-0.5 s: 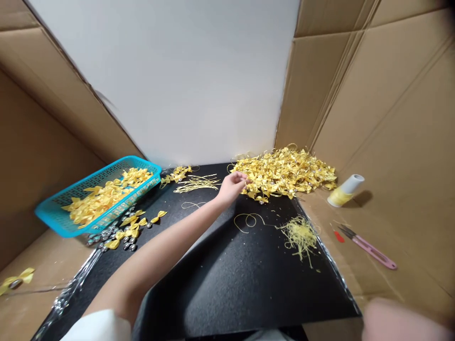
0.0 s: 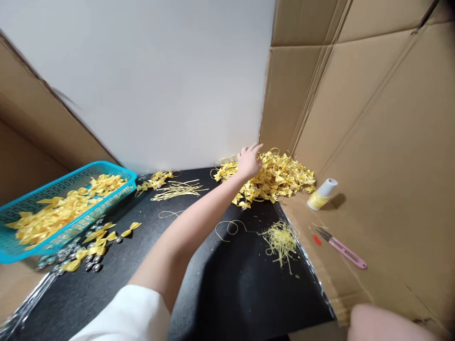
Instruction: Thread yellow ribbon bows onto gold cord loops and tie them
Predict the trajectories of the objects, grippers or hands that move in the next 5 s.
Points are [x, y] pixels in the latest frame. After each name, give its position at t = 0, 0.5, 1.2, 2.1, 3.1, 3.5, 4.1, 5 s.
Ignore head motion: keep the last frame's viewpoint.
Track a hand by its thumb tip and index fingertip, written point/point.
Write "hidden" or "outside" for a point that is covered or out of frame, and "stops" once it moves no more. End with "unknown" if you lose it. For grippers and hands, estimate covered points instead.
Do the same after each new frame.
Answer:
long gold cord piece: [230, 228] [230, 228] [230, 228] [233, 227] [222, 241] [224, 238] [220, 243] [222, 241]
left hand: [259, 160]/[262, 147] [176, 206]/[182, 198] [185, 220]/[183, 222] [220, 260]/[230, 236] [213, 232]/[218, 235] [226, 249]/[226, 255] [220, 243]/[218, 252] [221, 246]/[221, 244]

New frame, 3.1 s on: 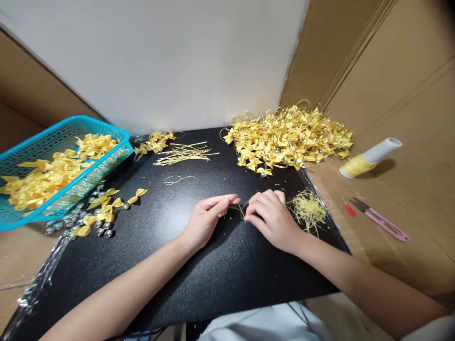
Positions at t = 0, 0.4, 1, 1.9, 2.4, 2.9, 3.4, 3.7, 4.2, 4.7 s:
left hand: [232, 201]/[236, 203] [247, 219]/[247, 224] [241, 213]/[238, 221] [241, 215]/[240, 213] [243, 215]/[244, 217] [242, 208]/[240, 215] [243, 209]/[241, 216] [241, 209]/[242, 210] [245, 219]/[248, 216] [240, 212]/[239, 224]
right hand: [246, 214]/[249, 218] [247, 209]/[248, 210] [241, 217]/[248, 220] [243, 216]/[249, 218] [244, 214]/[249, 218] [247, 211]/[251, 214] [244, 213]/[247, 216] [249, 210]/[252, 214] [253, 206]/[257, 213] [252, 214]/[253, 201]

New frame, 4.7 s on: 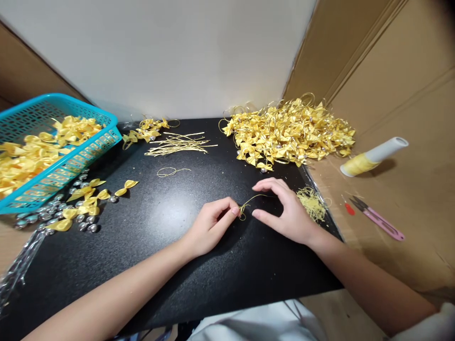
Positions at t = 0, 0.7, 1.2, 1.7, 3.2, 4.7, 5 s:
long gold cord piece: [245, 206] [242, 213] [245, 214] [243, 217] [242, 214] [244, 217] [246, 214]
left hand: [239, 209]/[237, 221] [237, 212]/[232, 224] [242, 223]/[247, 212] [242, 216]/[243, 217] [240, 214]/[237, 213] [234, 213]/[232, 217] [235, 212]/[234, 219]
right hand: [252, 211]/[252, 198] [249, 211]/[251, 220] [246, 220]/[249, 228] [246, 215]/[248, 226] [247, 213]/[243, 216] [258, 209]/[257, 208] [261, 206]/[262, 203]

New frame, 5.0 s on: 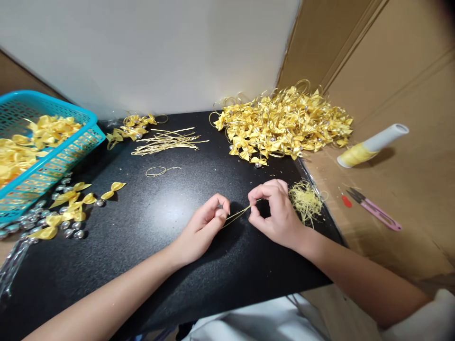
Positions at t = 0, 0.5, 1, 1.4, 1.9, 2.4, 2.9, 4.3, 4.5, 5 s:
long gold cord piece: [239, 213] [240, 213] [230, 222] [235, 215] [244, 205] [263, 205] [262, 205] stops
pink thread snips: [374, 208] [374, 208] [374, 208] [374, 208] [374, 208] [374, 208] [371, 202] [330, 232] [329, 230] [327, 229]
left hand: [227, 211]/[226, 218] [235, 211]/[232, 222] [232, 205]/[230, 218] [229, 205]/[228, 211] [224, 204]/[224, 207] [266, 214]/[265, 206] [313, 206]/[304, 222] [320, 204]/[317, 221] [321, 205]/[319, 223] [325, 205]/[319, 222]
right hand: [255, 203]/[255, 201] [250, 217]/[247, 205] [234, 218]/[234, 219] [249, 213]/[250, 220] [266, 198]/[267, 203] [280, 199]/[276, 203] [345, 199]/[355, 195] [340, 228]/[322, 236] [337, 227]/[321, 234] [335, 226]/[320, 232]

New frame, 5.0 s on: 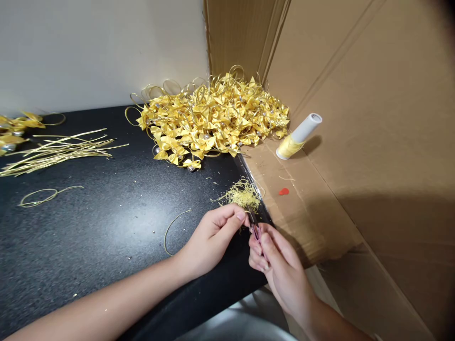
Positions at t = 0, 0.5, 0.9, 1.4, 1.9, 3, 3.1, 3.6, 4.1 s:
long gold cord piece: [170, 228] [170, 229] [165, 232] [148, 272] [122, 335] [161, 324] [160, 314] [150, 275] [149, 266]
pink thread snips: [257, 234] [256, 231] [302, 203] stops
yellow ribbon bow: outside outside outside outside outside outside outside [128, 218] [133, 228]
right hand: [261, 231]/[252, 237] [259, 231]/[250, 237] [302, 213]/[295, 206] [225, 245]/[208, 252] [148, 197]/[153, 208] [78, 283]/[138, 225] [80, 273]/[136, 227] [118, 227]/[130, 228] [134, 222]/[148, 221]

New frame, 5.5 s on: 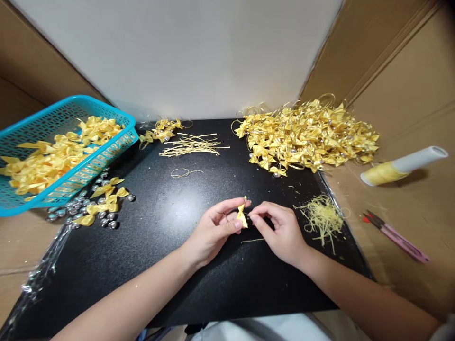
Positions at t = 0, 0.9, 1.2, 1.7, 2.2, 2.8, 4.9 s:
long gold cord piece: [255, 240] [254, 239] [254, 240] [254, 239] [254, 239] [253, 240] [267, 226]
yellow ribbon bow: [242, 215] [242, 216] [243, 215] [242, 215] [242, 218] [245, 219] [210, 212]
left hand: [244, 223]/[243, 202] [241, 219]/[240, 206] [241, 220]/[241, 207] [241, 221]/[242, 207] [242, 224]/[245, 208] [247, 225]/[248, 210] [220, 205]/[231, 197]
right hand: [253, 217]/[251, 223] [253, 219]/[251, 226] [253, 219]/[252, 226] [253, 220]/[253, 227] [253, 220]/[253, 228] [250, 220]/[249, 228] [357, 200]/[340, 204]

